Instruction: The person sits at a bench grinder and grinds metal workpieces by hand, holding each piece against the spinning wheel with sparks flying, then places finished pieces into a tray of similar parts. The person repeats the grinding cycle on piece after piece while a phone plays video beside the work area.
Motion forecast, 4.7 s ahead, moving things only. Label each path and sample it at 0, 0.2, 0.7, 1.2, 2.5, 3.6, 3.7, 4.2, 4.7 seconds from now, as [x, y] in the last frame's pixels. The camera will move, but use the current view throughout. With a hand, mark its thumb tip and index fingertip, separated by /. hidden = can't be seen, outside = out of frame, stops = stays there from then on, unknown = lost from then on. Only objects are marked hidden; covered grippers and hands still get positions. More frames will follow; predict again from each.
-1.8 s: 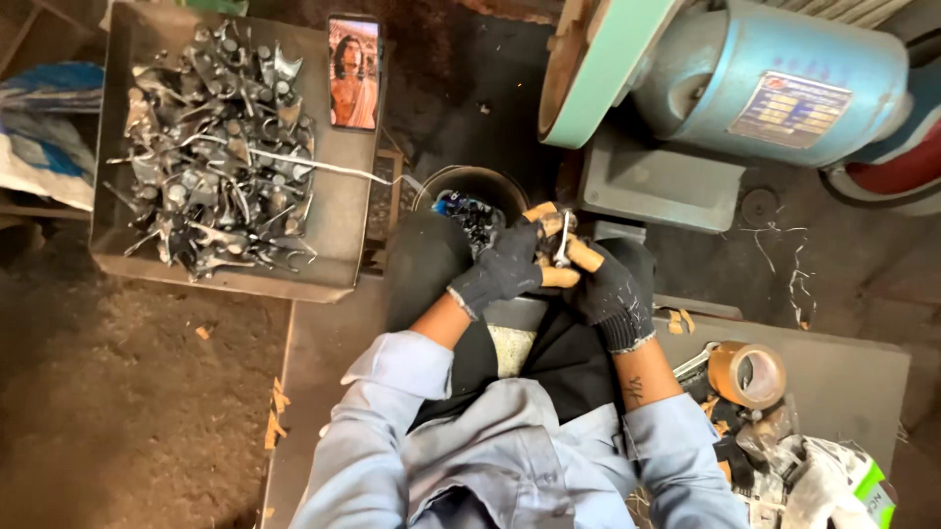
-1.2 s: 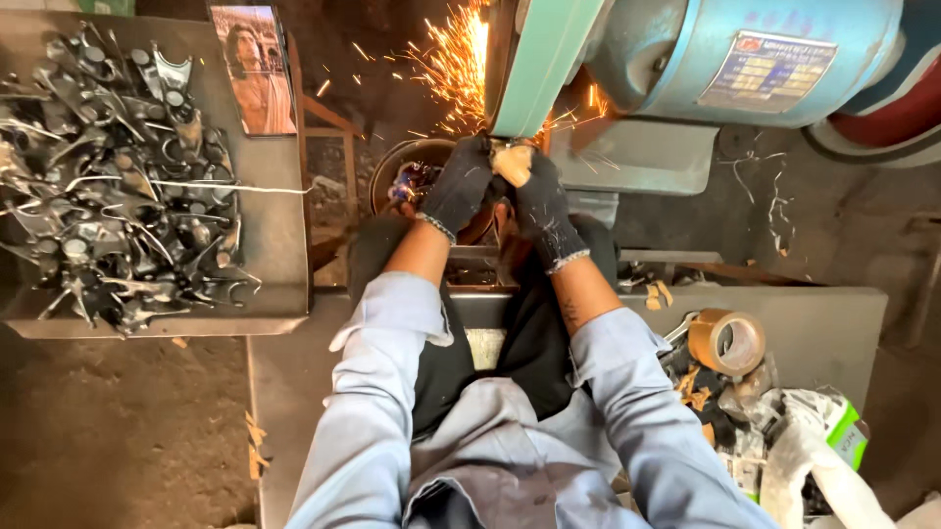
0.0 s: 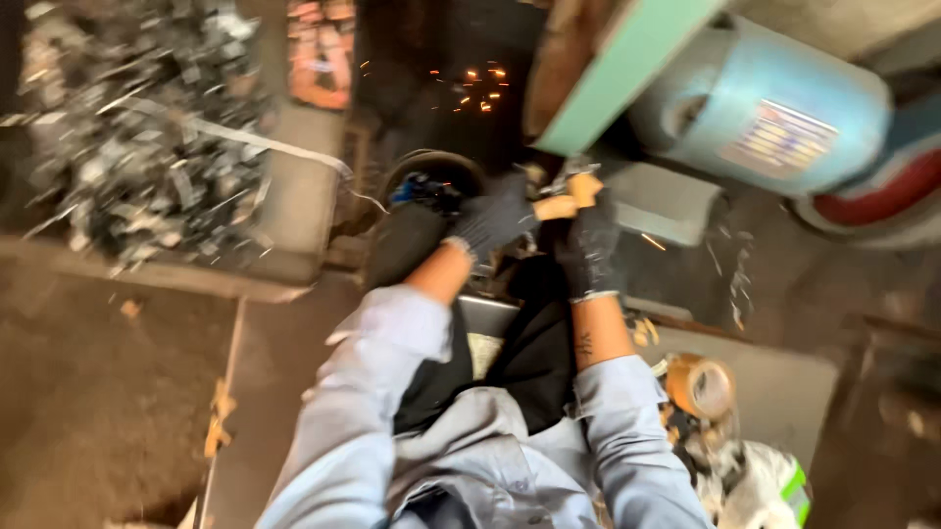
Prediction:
forked metal workpiece: [556, 179] [576, 155] hidden hidden hidden [292, 250] stops
thin white strip: [272, 145] [272, 145] [272, 145] [272, 145] [292, 146] [335, 154] [318, 137] [272, 145] [402, 317]
left hand: [566, 211]/[537, 200] [578, 166]/[577, 181] [321, 64]/[322, 44] [319, 58]/[276, 16] [254, 138]/[240, 110] [302, 143]/[304, 133] [297, 123]/[311, 106] [135, 103]/[135, 98] [355, 334]/[369, 324]
right hand: [579, 175]/[570, 173] [593, 147]/[579, 152] [497, 252]/[498, 239] [460, 279]/[458, 260] [445, 279]/[446, 258] [453, 268]/[454, 249] [455, 270]/[454, 251] [450, 269]/[451, 250] [448, 257]/[451, 244]

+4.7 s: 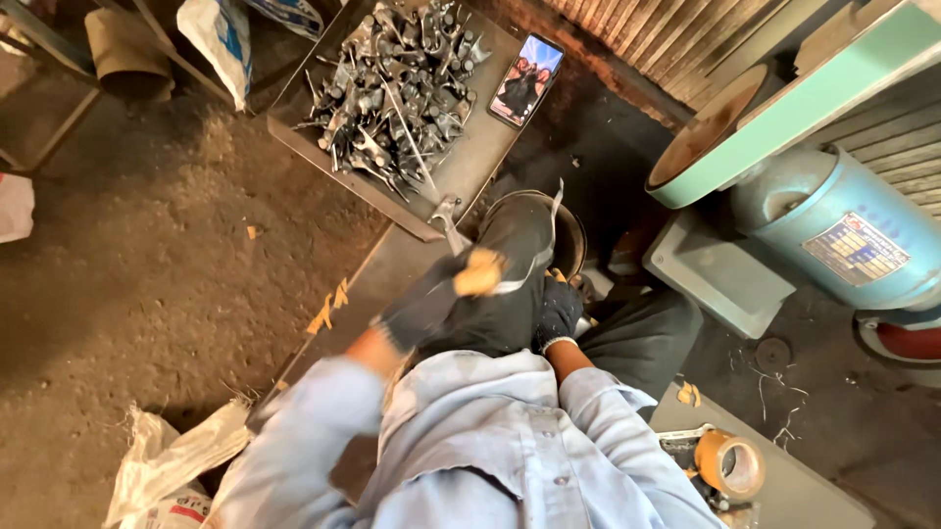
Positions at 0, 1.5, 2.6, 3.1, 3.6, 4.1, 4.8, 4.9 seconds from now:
forked metal workpiece: [444, 212] [444, 212] hidden [603, 287] hidden hidden hidden hidden
left hand: [484, 276]/[492, 277] [137, 445]/[106, 472] [506, 201]/[500, 182] [599, 317]/[603, 291] [574, 297]/[576, 289] [575, 296]/[574, 289] stops
right hand: [545, 273]/[548, 267] [534, 264]/[543, 257] [549, 275]/[558, 266] [625, 272]/[593, 270] [601, 268]/[578, 276] [591, 278]/[571, 277] [572, 295]/[583, 274] [572, 294]/[582, 274]

